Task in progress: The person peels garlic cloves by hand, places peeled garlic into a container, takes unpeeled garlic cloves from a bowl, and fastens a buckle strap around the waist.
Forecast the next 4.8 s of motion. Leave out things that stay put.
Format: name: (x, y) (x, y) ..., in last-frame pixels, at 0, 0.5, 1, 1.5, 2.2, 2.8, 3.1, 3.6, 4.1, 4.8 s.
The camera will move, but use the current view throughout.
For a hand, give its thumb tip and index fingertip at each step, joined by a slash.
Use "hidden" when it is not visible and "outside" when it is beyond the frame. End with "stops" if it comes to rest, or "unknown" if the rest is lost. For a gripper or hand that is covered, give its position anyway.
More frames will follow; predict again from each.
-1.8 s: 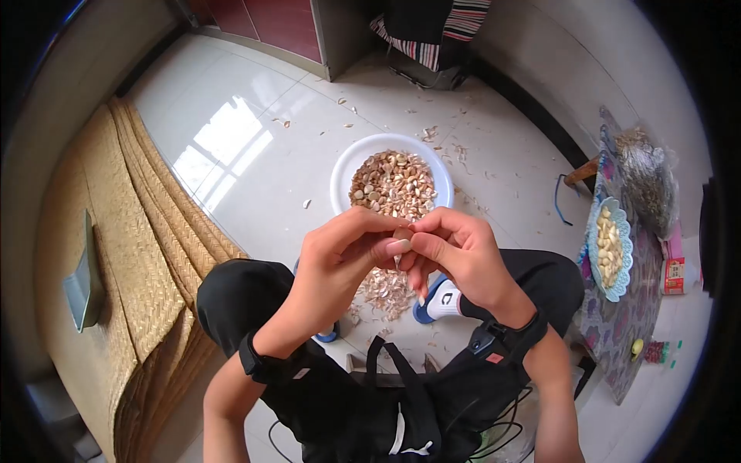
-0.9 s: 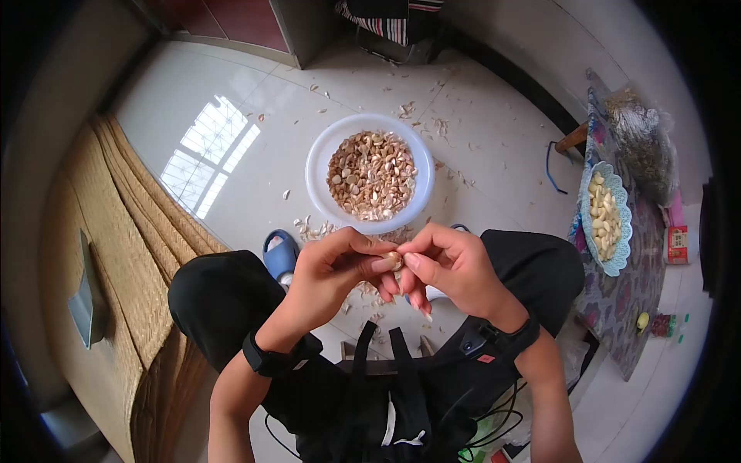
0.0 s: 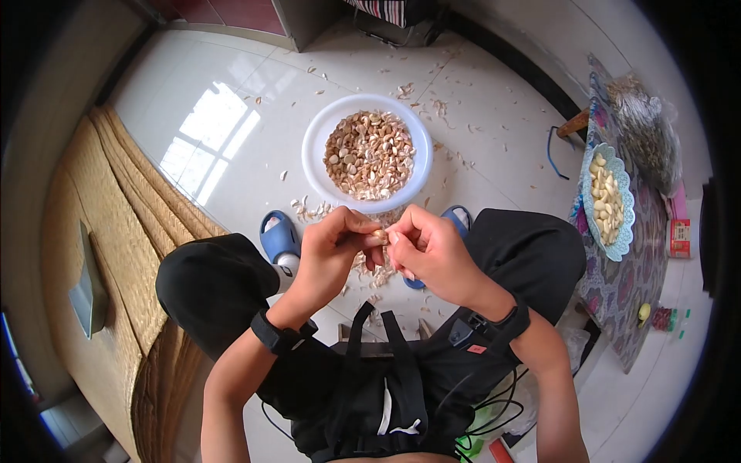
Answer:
garlic clove: (381, 235) (379, 227) (385, 229) (378, 240) (345, 254) (380, 270) (390, 264) (388, 251) (400, 245) (401, 243)
left hand: (372, 239)/(373, 231) (371, 228)/(385, 214) (383, 242)/(390, 207) (381, 254)/(370, 223) (331, 269)/(352, 228) (381, 284)/(377, 252) (392, 279)/(390, 245) (381, 257)/(382, 234) (379, 261)/(391, 237) (383, 254)/(391, 234)
right hand: (390, 238)/(395, 243) (399, 227)/(402, 235) (404, 221)/(398, 231) (402, 247)/(390, 245) (401, 273)/(406, 274) (396, 280)/(396, 266) (404, 268)/(406, 257) (411, 258)/(413, 243) (416, 252)/(407, 240) (410, 254)/(409, 241)

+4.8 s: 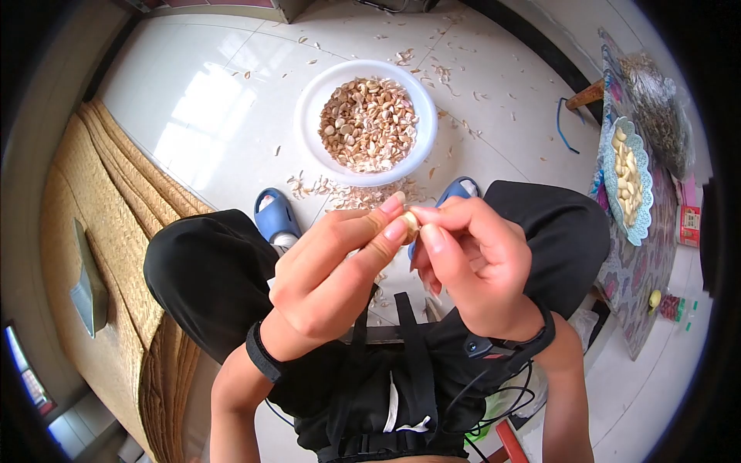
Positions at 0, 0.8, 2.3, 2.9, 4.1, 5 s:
garlic clove: (409, 226) (404, 223) (405, 219) (398, 222) (364, 204) (392, 213)
left hand: (385, 240)/(395, 215) (384, 236)/(391, 214) (384, 233)/(393, 210) (387, 231)/(384, 216) (347, 216)/(357, 179) (373, 221)/(380, 199)
right hand: (420, 240)/(419, 223) (422, 237)/(421, 223) (427, 231)/(429, 219) (433, 226)/(446, 222) (417, 245)/(429, 233) (410, 234)/(409, 218)

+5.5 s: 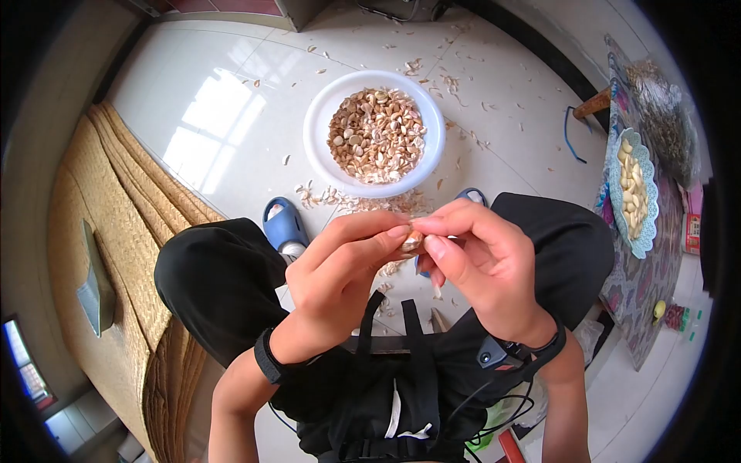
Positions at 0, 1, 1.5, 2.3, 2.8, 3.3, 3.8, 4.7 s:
garlic clove: (412, 242) (414, 238) (414, 235) (419, 230) (366, 204) (403, 224) (411, 226) (391, 231)
left hand: (387, 243)/(399, 225) (391, 248)/(406, 227) (393, 244)/(404, 221) (398, 236)/(410, 219) (351, 203)/(368, 197) (384, 233)/(395, 215) (389, 236)/(401, 226) (377, 239)/(381, 221)
right hand: (434, 248)/(422, 230) (422, 250)/(422, 240) (422, 247)/(425, 237) (423, 241)/(442, 238) (420, 252)/(434, 248) (423, 228)/(420, 217) (420, 236)/(431, 234) (408, 236)/(406, 218)

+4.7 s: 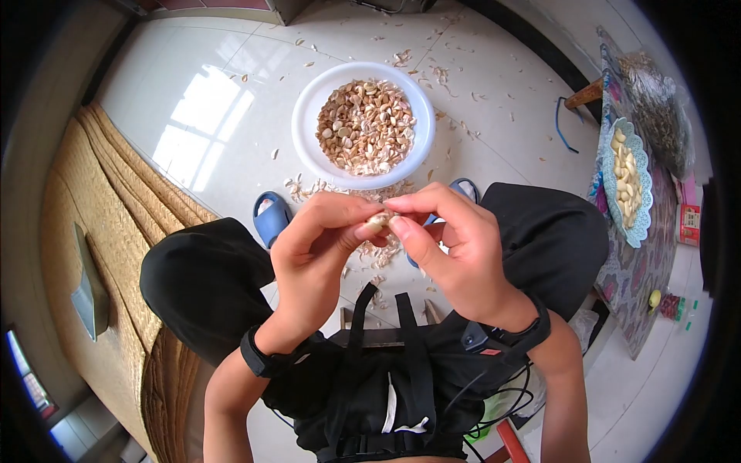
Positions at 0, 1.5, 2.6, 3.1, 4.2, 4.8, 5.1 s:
garlic clove: (381, 221) (369, 236) (357, 212) (360, 223) (379, 232) (387, 235) (389, 227)
left hand: (367, 230)/(371, 211) (361, 239)/(364, 228) (336, 215)/(348, 200) (338, 219)/(359, 204) (363, 237)/(375, 210) (366, 235)/(381, 213) (370, 235)/(387, 202)
right hand: (398, 226)/(396, 207) (392, 237)/(386, 228) (397, 237)/(394, 223) (404, 222)/(397, 206) (400, 234)/(389, 234) (400, 242)/(403, 244) (403, 236)/(409, 238)

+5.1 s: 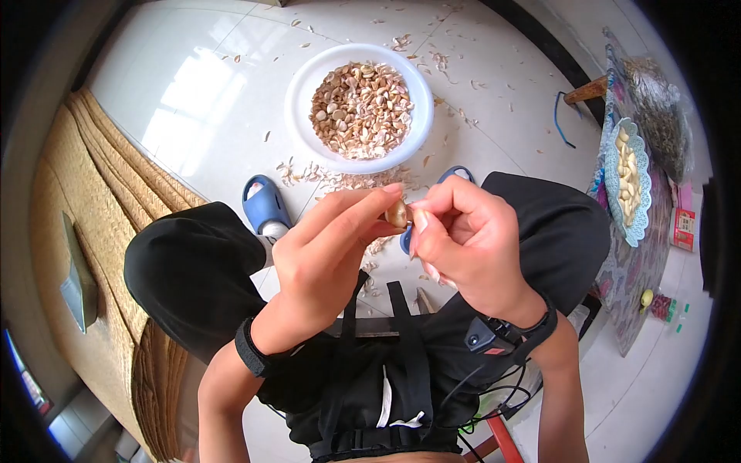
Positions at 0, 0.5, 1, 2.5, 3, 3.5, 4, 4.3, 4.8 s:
garlic clove: (396, 214) (372, 203) (365, 200) (365, 198) (384, 208) (391, 213) (394, 225) (382, 215) (360, 199)
left hand: (372, 223)/(395, 187) (371, 216)/(370, 175) (358, 211)/(364, 171) (350, 196)/(352, 190) (373, 217)/(364, 205) (379, 222)/(370, 212) (385, 237)/(375, 221) (373, 223)/(374, 193) (338, 198)/(361, 167)
right hand: (411, 225)/(418, 227) (419, 221)/(433, 224) (404, 213)/(409, 204) (398, 214)/(402, 188) (409, 208)/(407, 203) (403, 219)/(418, 207) (401, 225)/(419, 214) (411, 218)/(417, 206) (415, 228)/(423, 220)

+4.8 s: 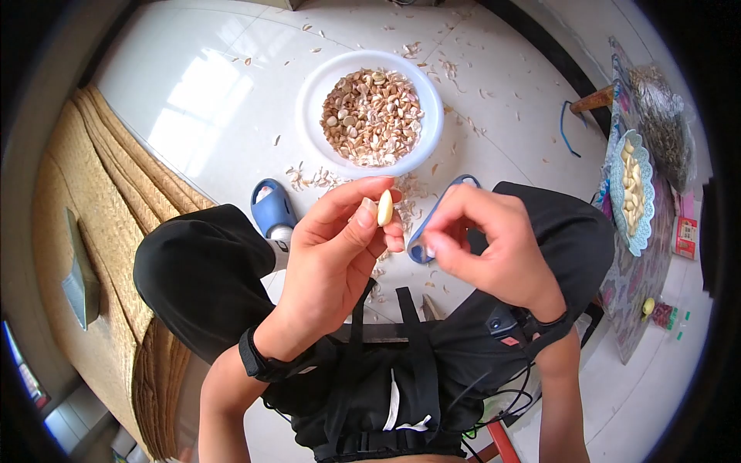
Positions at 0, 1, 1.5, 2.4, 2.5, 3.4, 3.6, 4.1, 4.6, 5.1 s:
garlic clove: (384, 208) (423, 237) (405, 233) hidden hidden hidden hidden hidden hidden hidden
garlic clove: hidden hidden hidden hidden hidden hidden hidden (379, 95) (372, 99) (367, 81)
left hand: (365, 207)/(385, 177) (397, 237)/(424, 248) (384, 213)/(400, 250) (321, 206)/(330, 211) (297, 212)/(308, 214) (254, 205)/(251, 200) (251, 202)/(251, 196) (261, 213)/(269, 208) (250, 197)/(258, 196) (269, 207)/(279, 199)
right hand: (435, 237)/(443, 230) (435, 243)/(435, 220) (426, 248)/(430, 227) (608, 136)/(595, 119) (478, 109)/(456, 97) (375, 95)/(376, 92) (373, 101)/(376, 99) (391, 100)/(385, 100) (378, 109)/(377, 104) (372, 87)/(370, 87)

